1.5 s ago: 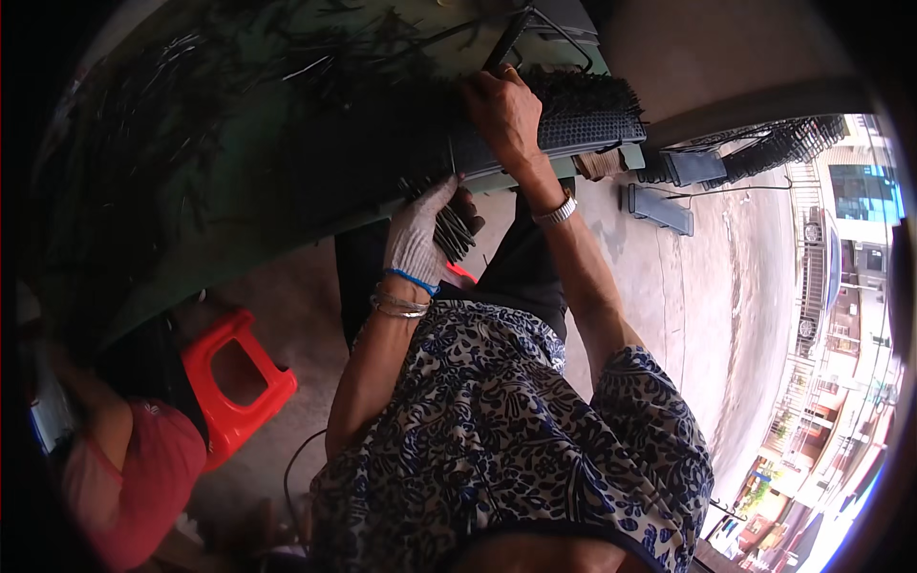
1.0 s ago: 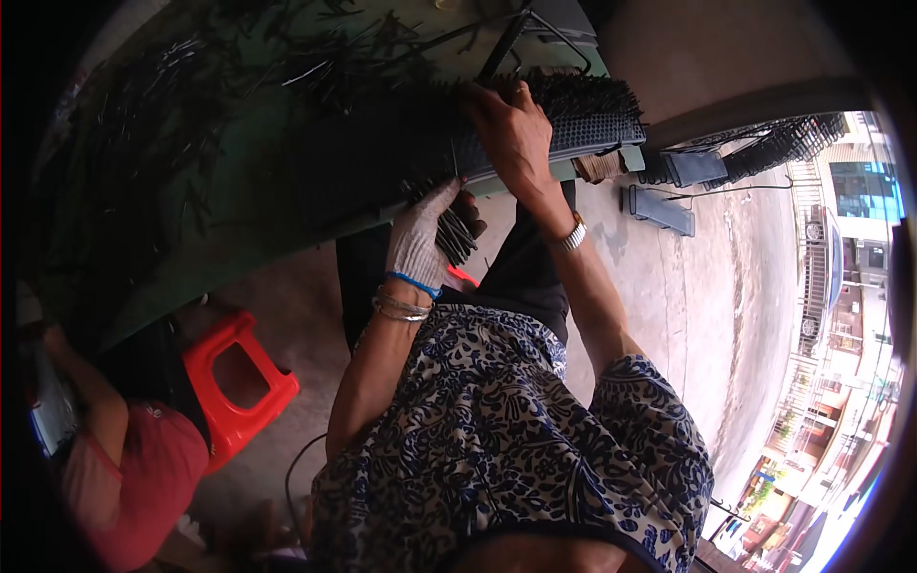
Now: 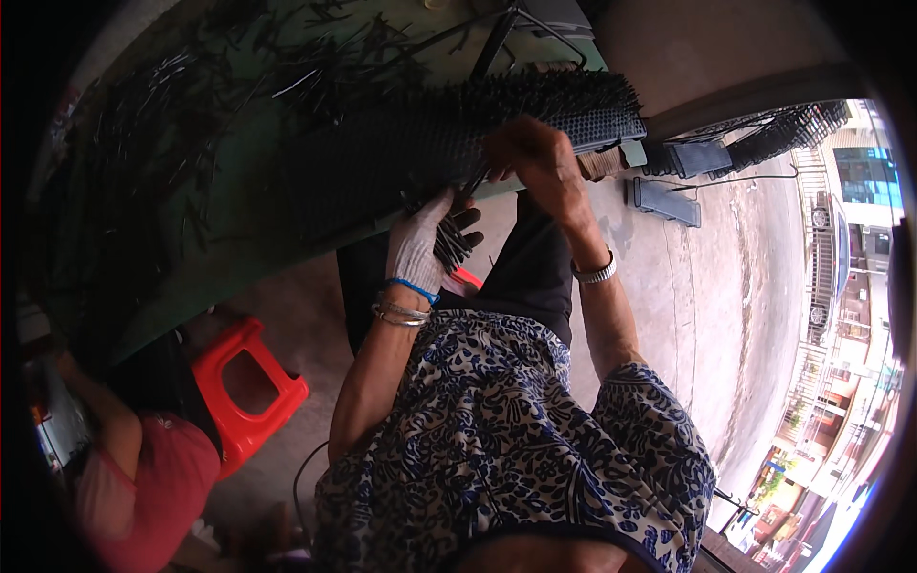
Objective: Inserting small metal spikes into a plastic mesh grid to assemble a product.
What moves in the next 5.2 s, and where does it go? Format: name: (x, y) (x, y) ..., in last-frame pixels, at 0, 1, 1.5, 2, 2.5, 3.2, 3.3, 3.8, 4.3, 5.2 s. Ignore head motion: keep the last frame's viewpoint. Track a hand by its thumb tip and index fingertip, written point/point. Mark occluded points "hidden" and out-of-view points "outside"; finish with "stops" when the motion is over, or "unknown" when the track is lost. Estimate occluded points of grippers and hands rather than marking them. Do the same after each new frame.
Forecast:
right hand: (488, 151)/(484, 152) (500, 97)/(506, 97) (484, 107)/(488, 104) (478, 103)/(487, 104) (491, 112)/(492, 103) (484, 112)/(475, 98) (482, 112)/(476, 100) (476, 107)/(473, 95) (481, 105)/(480, 94) (489, 120)/(491, 111)

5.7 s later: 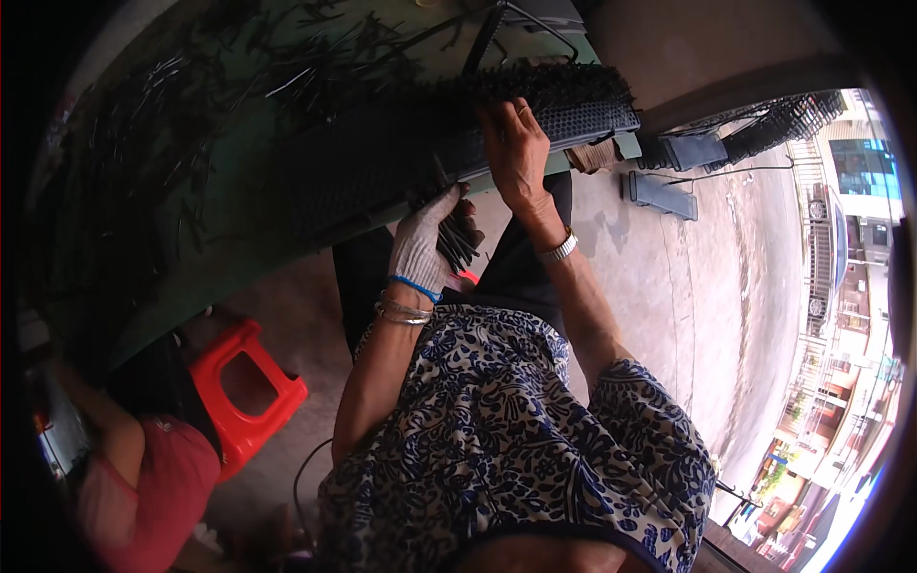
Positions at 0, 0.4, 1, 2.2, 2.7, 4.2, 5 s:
bundle of black metal spikes: (453, 236) (454, 235) (451, 238) (443, 241) (438, 235) (438, 234) (428, 228)
left hand: (452, 186)/(463, 190) (454, 185)/(463, 190) (452, 188)/(460, 190) (435, 191)/(449, 194) (435, 181)/(451, 184) (434, 190)/(445, 191) (428, 188)/(441, 192)
right hand: (485, 114)/(489, 110) (477, 110)/(484, 103) (524, 115)/(528, 109) (479, 96)/(491, 90) (431, 88)/(437, 82) (463, 90)/(466, 86) (442, 96)/(445, 82)

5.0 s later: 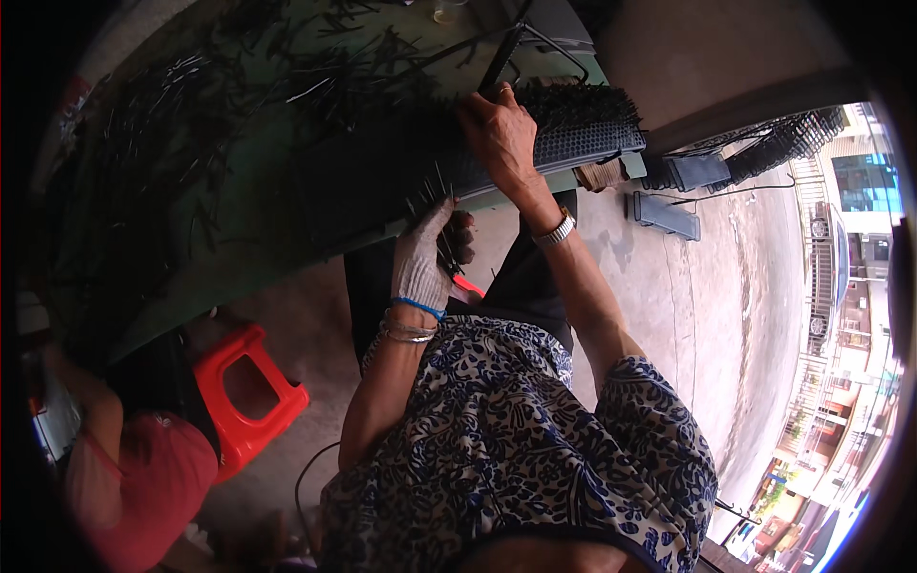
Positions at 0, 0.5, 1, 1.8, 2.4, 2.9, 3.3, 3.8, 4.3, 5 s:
right hand: (461, 112)/(463, 99) (450, 194)/(447, 189) (463, 178)/(458, 182) (492, 146)/(494, 143) (500, 116)/(503, 111) (478, 118)/(479, 112) (474, 128)/(472, 111) (468, 179)/(459, 175) (480, 172)/(475, 172) (516, 136)/(517, 130)

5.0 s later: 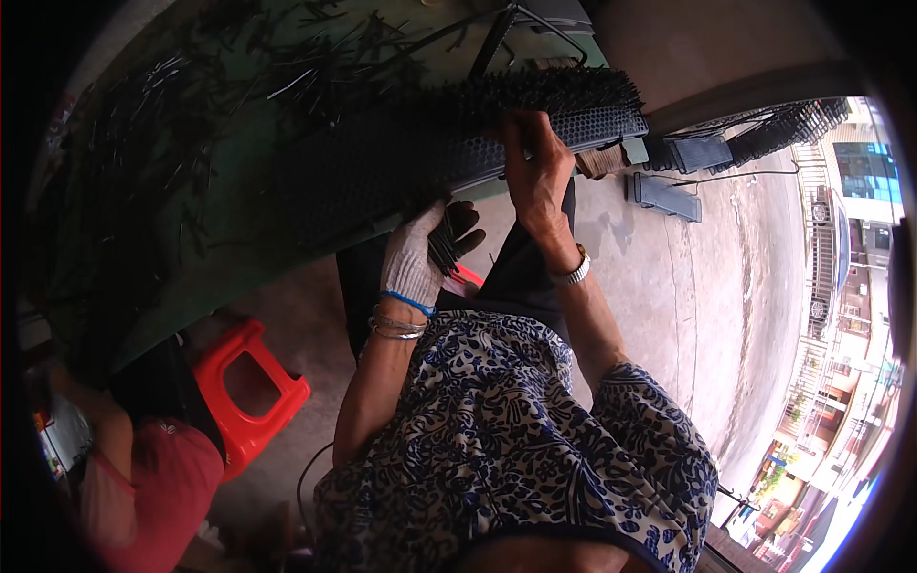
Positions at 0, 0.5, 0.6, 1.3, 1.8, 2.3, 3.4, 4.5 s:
bundle of black metal spikes: (440, 246) (436, 248) (437, 248) (432, 250) (437, 249) (438, 247) (416, 237) (283, 239)
left hand: (439, 200)/(449, 198) (441, 202)/(451, 202) (441, 202)/(452, 202) (449, 207)/(456, 203) (430, 199)/(445, 198) (434, 204)/(446, 204) (415, 205)/(430, 205) (281, 212)/(288, 222)
right hand: (511, 124)/(512, 118) (499, 124)/(498, 116) (492, 124)/(492, 115) (456, 170)/(453, 169) (481, 101)/(483, 98) (454, 87)/(464, 84) (429, 93)/(434, 83) (422, 92)/(426, 79)

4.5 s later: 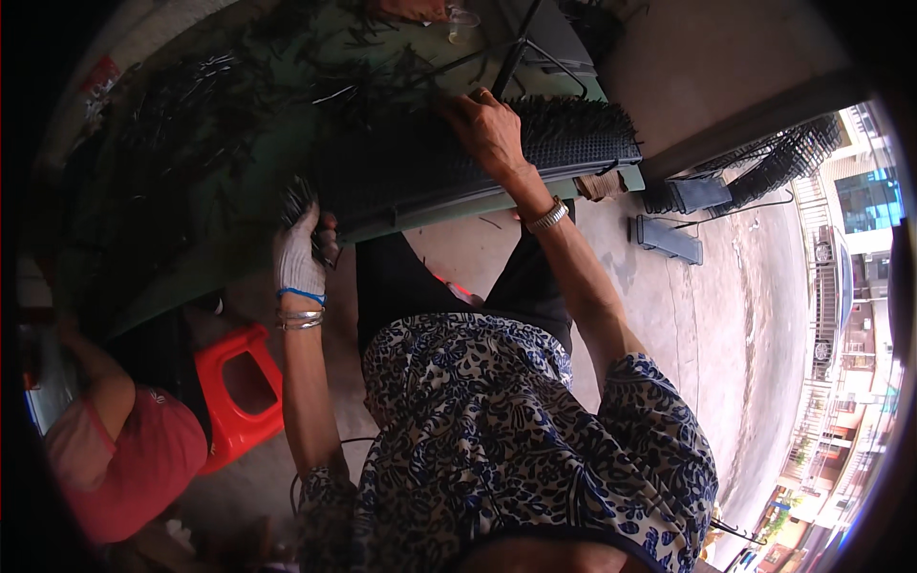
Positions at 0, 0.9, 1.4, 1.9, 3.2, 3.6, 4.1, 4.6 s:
bundle of black metal spikes: (311, 222) (305, 214) (305, 205) (296, 212) (540, 208) (543, 197) (523, 188) (497, 192)
black mesh grid rack with hook rod: (466, 155) (466, 155) (466, 155) (487, 156) (503, 140) (503, 140) (496, 141) (479, 147)
left hand: (313, 197)/(317, 208) (313, 196)/(318, 212) (316, 195)/(314, 212) (309, 194)/(309, 218) (552, 193)/(556, 200) (554, 186)/(557, 193) (534, 173)/(543, 178) (509, 179)/(520, 184)
right hand: (445, 111)/(450, 101) (447, 94)/(459, 95) (449, 116)/(466, 110) (494, 184)/(476, 201) (653, 143)/(655, 144) (623, 129)/(626, 127) (635, 127)/(635, 128) (627, 141)/(615, 157)

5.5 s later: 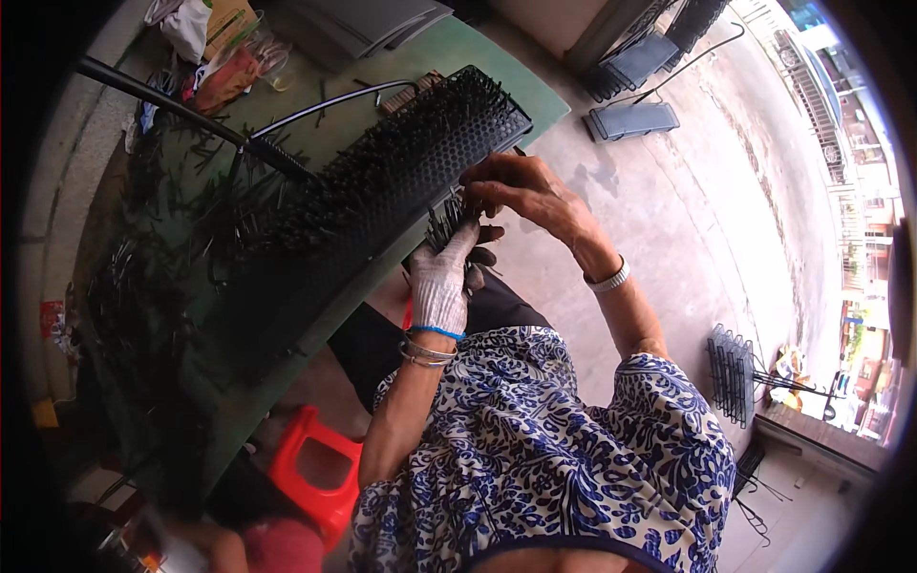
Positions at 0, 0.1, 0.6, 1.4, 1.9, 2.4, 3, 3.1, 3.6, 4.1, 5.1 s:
left hand: (475, 216)/(477, 212) (476, 213)/(477, 208) (479, 215)/(486, 212) (484, 212)/(486, 217) (483, 210)/(488, 216) (459, 198)/(471, 197) (453, 204)/(469, 199) (454, 203)/(470, 198) (452, 206)/(463, 204) (451, 203)/(458, 206) (469, 205)/(477, 212)
right hand: (474, 190)/(468, 183) (475, 189)/(468, 182) (485, 185)/(480, 184) (495, 188)/(490, 190) (506, 176)/(501, 176) (536, 88)/(541, 85) (529, 92)/(532, 88) (528, 94)/(531, 90) (516, 97)/(517, 94) (511, 96)/(512, 92) (507, 87)/(509, 80)

